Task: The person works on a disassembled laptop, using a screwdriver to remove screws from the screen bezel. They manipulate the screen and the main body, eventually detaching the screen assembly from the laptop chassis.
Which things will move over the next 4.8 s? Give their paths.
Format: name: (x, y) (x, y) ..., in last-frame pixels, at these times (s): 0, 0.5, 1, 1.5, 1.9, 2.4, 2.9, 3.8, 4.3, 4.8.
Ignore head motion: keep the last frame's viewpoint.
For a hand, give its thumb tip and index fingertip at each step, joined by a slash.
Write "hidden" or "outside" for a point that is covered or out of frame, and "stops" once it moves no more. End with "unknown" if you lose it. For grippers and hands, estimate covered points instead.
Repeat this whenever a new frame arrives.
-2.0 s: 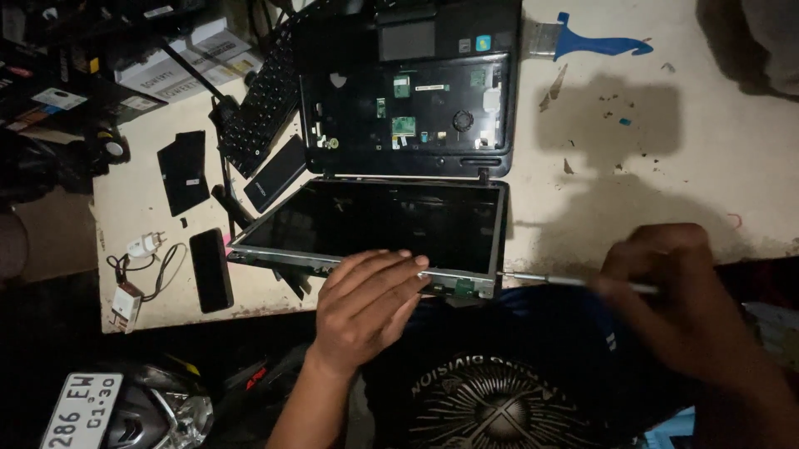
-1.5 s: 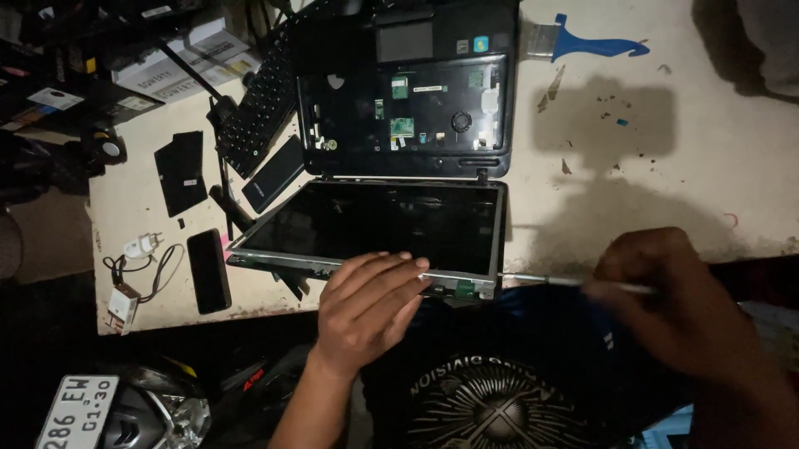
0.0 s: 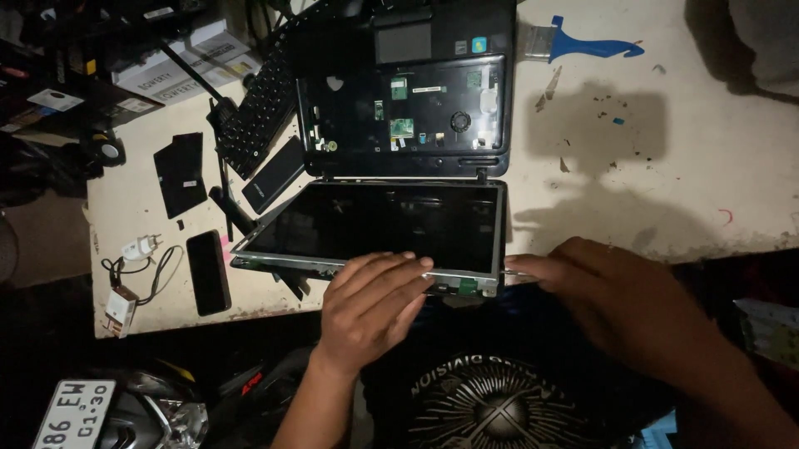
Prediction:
silver precision screwdriver: (519, 272) hidden hidden hidden hidden (775, 187) (692, 213) (685, 156) (558, 199) (551, 196)
opened black laptop with bare screen: (382, 226) (383, 225) (382, 225) (384, 224) (389, 222) (395, 225) (400, 227) (400, 226) (407, 222) (413, 222)
left hand: (429, 284)/(433, 281) (430, 287)/(435, 282) (430, 282)/(434, 280) (429, 285)/(434, 280) (427, 289)/(433, 282) (429, 289)/(434, 284) (431, 291)/(438, 284) (435, 290)/(441, 283) (433, 294)/(440, 283) (441, 296)/(440, 288)
right hand: (560, 293)/(514, 265) (540, 291)/(513, 265) (545, 292)/(517, 278) (571, 249)/(549, 236) (677, 184)/(665, 173) (778, 199)/(770, 203) (671, 214)/(674, 208) (650, 172)/(678, 150) (569, 223)/(549, 188) (554, 205)/(535, 188)

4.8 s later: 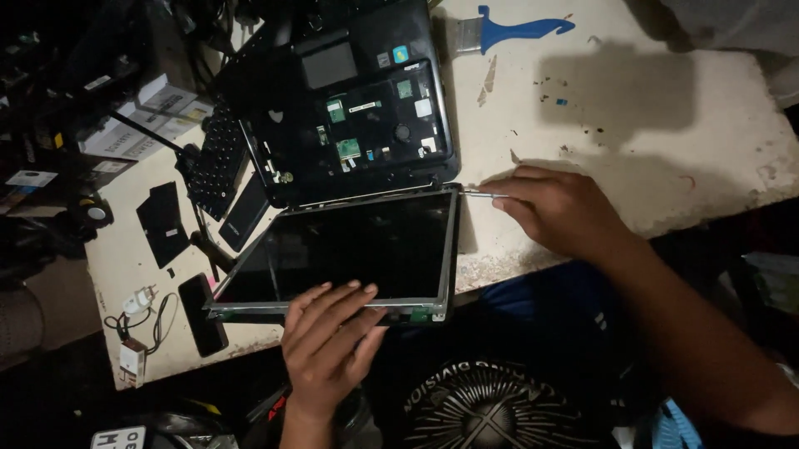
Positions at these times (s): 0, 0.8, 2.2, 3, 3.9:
silver precision screwdriver: (497, 195) (484, 195) (481, 194) (506, 199) (482, 194)
opened black laptop with bare screen: (346, 252) (343, 254) (340, 258) (337, 259) (332, 262)

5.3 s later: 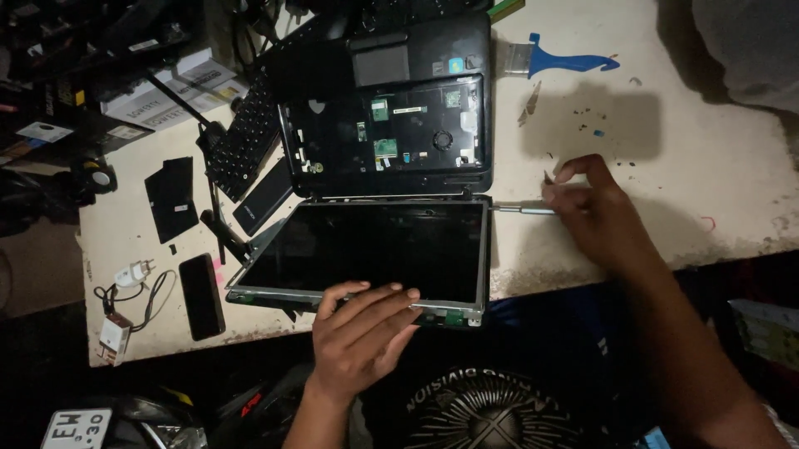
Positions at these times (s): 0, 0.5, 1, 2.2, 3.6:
silver precision screwdriver: (549, 211) (550, 208) (549, 201) (547, 204) (519, 194)
opened black laptop with bare screen: (372, 253) (372, 253) (370, 253) (368, 255) (356, 268)
right hand: (549, 196)/(563, 182) (550, 200)/(566, 179) (551, 198)/(569, 176) (547, 203)/(555, 189) (500, 214)/(501, 208)

